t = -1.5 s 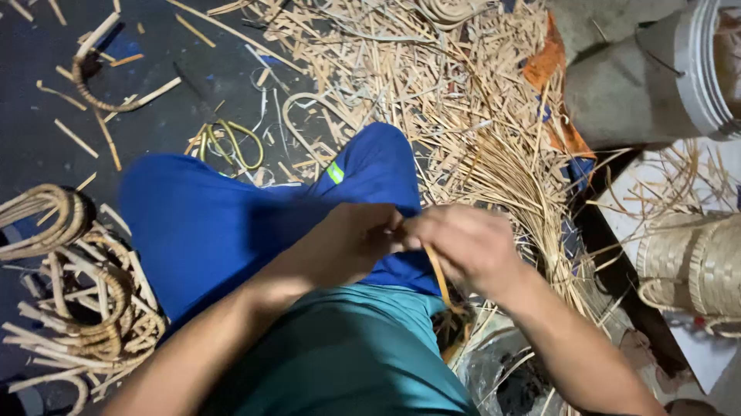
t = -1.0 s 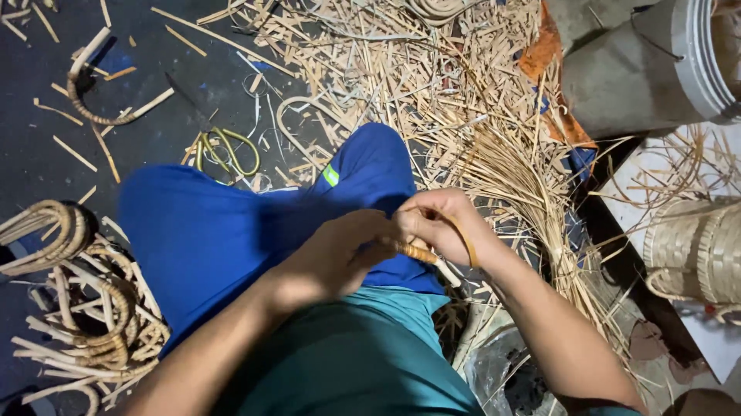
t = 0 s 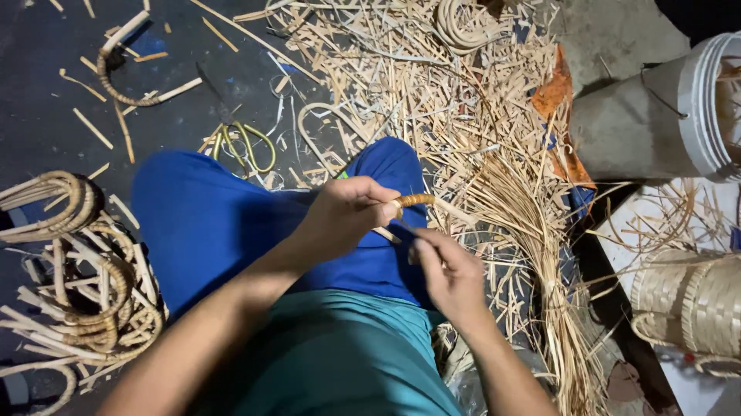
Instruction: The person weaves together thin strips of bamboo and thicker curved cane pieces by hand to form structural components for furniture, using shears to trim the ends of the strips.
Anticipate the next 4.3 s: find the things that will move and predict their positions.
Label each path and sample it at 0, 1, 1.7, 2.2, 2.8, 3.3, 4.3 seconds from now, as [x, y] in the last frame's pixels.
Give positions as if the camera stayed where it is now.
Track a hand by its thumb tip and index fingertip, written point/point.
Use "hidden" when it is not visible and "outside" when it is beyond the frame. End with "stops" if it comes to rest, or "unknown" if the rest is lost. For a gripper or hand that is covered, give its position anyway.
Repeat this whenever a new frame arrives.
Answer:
U-shaped pale cane piece: [413, 200] [403, 214] [422, 247] [436, 245] [423, 209] [419, 207] [426, 243]
thin orange-brown bamboo strip: [408, 229] hidden [448, 245] [454, 220] [425, 235] [411, 212] [451, 232]
left hand: [392, 211]/[396, 203] [395, 221]/[401, 213] [412, 255]/[404, 241] [410, 245]/[421, 234] [395, 216]/[403, 209] [397, 214]/[401, 206] [406, 254]/[398, 242]
right hand: [420, 247]/[416, 235] [422, 255]/[401, 230] [425, 224]/[421, 226] [413, 220]/[415, 228] [465, 255]/[460, 262] [420, 257]/[408, 231] [421, 224]/[422, 228]

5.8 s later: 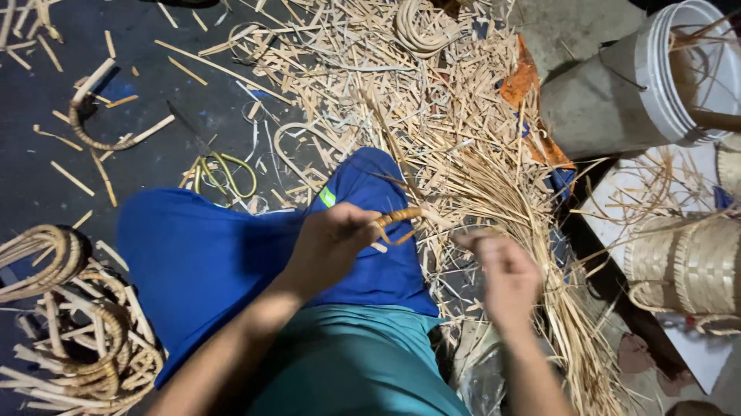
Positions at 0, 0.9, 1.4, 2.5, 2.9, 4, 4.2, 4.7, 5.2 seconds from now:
U-shaped pale cane piece: [399, 215] [403, 218] [406, 242] [468, 361] [469, 387] [435, 375] [408, 408] [299, 360] [279, 269]
thin orange-brown bamboo strip: [405, 237] [394, 234] [389, 210] [448, 335] [450, 352] [411, 354] [391, 361] [345, 366] [334, 250]
left hand: [376, 229]/[377, 223] [382, 242]/[384, 236] [403, 330]/[412, 313] [445, 372]/[459, 357] [452, 400]/[455, 388] [416, 395]/[428, 385] outside [256, 394]/[258, 377] [231, 291]/[243, 282]
right hand: [486, 241]/[475, 238] [396, 257]/[392, 240] [421, 317]/[425, 307] [469, 347]/[443, 316] [469, 364]/[442, 332] [429, 357]/[397, 339] [418, 370]/[384, 349] [397, 405]/[372, 382] [401, 303]/[379, 291]

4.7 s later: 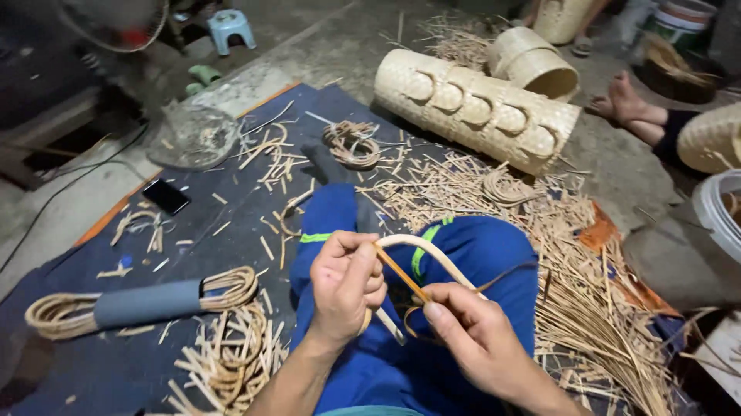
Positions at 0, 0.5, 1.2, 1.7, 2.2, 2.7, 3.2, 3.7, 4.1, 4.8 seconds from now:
U-shaped pale cane piece: [388, 240] [387, 218] [392, 232] [381, 214] [380, 201] [436, 256] [404, 227] [404, 221] [393, 219] [416, 217]
thin orange-brown bamboo strip: [405, 276] [411, 266] [395, 226] [392, 247] [386, 230] [433, 246] [408, 249] [398, 255] [398, 263] [428, 235]
left hand: [367, 249]/[370, 243] [366, 222]/[371, 220] [382, 235]/[386, 233] [362, 218]/[365, 214] [361, 208]/[364, 203] [420, 254]/[425, 264] [389, 227]/[395, 223] [385, 222]/[392, 220] [373, 221]/[382, 217] [412, 221]/[416, 216]
right hand: [431, 310]/[418, 302] [451, 311]/[437, 303] [432, 251]/[412, 231] [419, 273]/[413, 276] [420, 271]/[420, 245] [439, 218]/[435, 227] [435, 294]/[424, 279] [417, 280]/[410, 281] [424, 282]/[416, 286] [443, 258]/[444, 249]

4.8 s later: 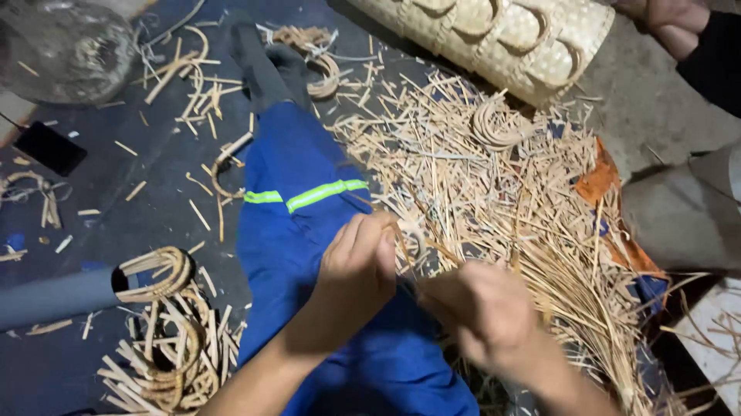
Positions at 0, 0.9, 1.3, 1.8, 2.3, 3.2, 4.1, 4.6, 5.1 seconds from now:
U-shaped pale cane piece: [390, 224] [392, 214] [408, 243] [415, 230] [405, 237] [408, 266] [362, 216] [211, 161] [327, 222]
thin orange-brown bamboo strip: [408, 261] [391, 239] [451, 312] [413, 243] [397, 249] [402, 263] [359, 242] [305, 208] [351, 263]
left hand: [384, 231]/[390, 222] [371, 219]/[383, 212] [386, 248]/[397, 244] [394, 236]/[396, 224] [383, 247]/[388, 235] [387, 268]/[398, 266] [343, 228]/[345, 216] [206, 181]/[204, 171] [306, 241]/[307, 233]
right hand: [431, 297]/[432, 284] [417, 275]/[409, 246] [417, 244]/[414, 245] [431, 278]/[424, 263] [407, 276]/[394, 246] [404, 263]/[404, 254] [405, 325]/[396, 322] [588, 304]/[572, 282] unknown

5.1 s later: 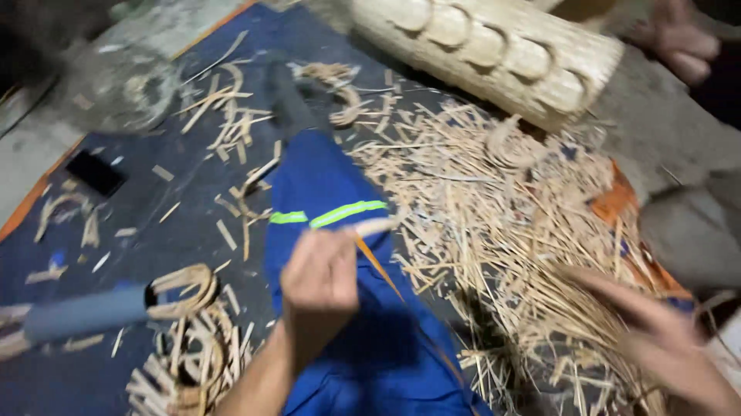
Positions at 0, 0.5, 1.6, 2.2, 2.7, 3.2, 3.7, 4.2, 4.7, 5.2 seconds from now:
U-shaped pale cane piece: [362, 229] [403, 265] [400, 256] [415, 244] [403, 241] [411, 254] [427, 271] [408, 243] [425, 262] [422, 246]
thin orange-brown bamboo strip: [380, 268] [402, 273] [402, 271] [413, 253] [401, 266] [410, 274] [431, 271] [409, 274] [433, 242] [423, 270]
left hand: [342, 244]/[345, 235] [396, 281]/[394, 261] [380, 257]/[390, 253] [395, 247]/[400, 242] [378, 244]/[390, 236] [387, 257]/[399, 251] [420, 274]/[423, 275] [390, 243]/[400, 236] [407, 259]/[418, 260] [407, 252]/[415, 242]

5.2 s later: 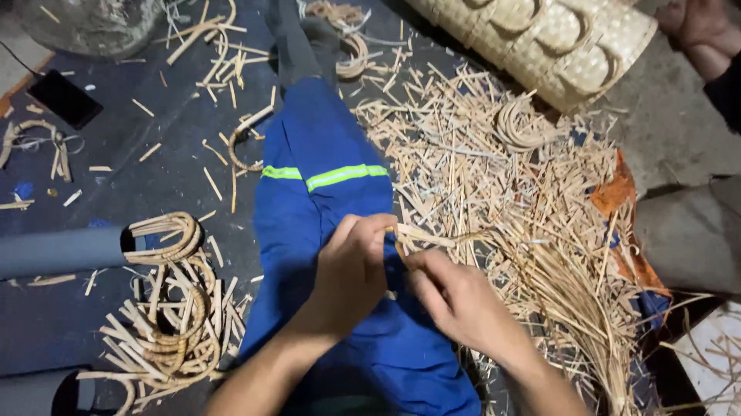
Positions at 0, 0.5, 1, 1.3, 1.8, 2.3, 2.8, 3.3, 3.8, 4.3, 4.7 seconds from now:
U-shaped pale cane piece: [402, 230] [398, 230] [400, 232] [411, 251] [409, 232] [414, 253] [407, 227] [407, 236] [405, 243] [399, 256] [397, 258]
thin orange-brown bamboo strip: [402, 251] [393, 240] [403, 251] [416, 238] [404, 244] [416, 232] [399, 239] [399, 242] [399, 246] [396, 260] [398, 263]
left hand: [385, 237]/[394, 225] [376, 236]/[391, 225] [381, 233]/[392, 226] [396, 249]/[406, 245] [394, 241]/[401, 227] [401, 253]/[402, 253] [387, 240]/[399, 220] [393, 258]/[408, 234] [393, 252]/[402, 233] [396, 270]/[394, 258] [393, 273]/[388, 255]
right hand: [416, 279]/[406, 263] [406, 275]/[401, 250] [416, 283]/[407, 275] [428, 229]/[422, 226] [423, 281]/[413, 260] [433, 224]/[426, 221] [409, 276]/[409, 265] [419, 255]/[403, 250] [414, 254]/[404, 247] [410, 263]/[403, 261] [409, 266]/[398, 260]

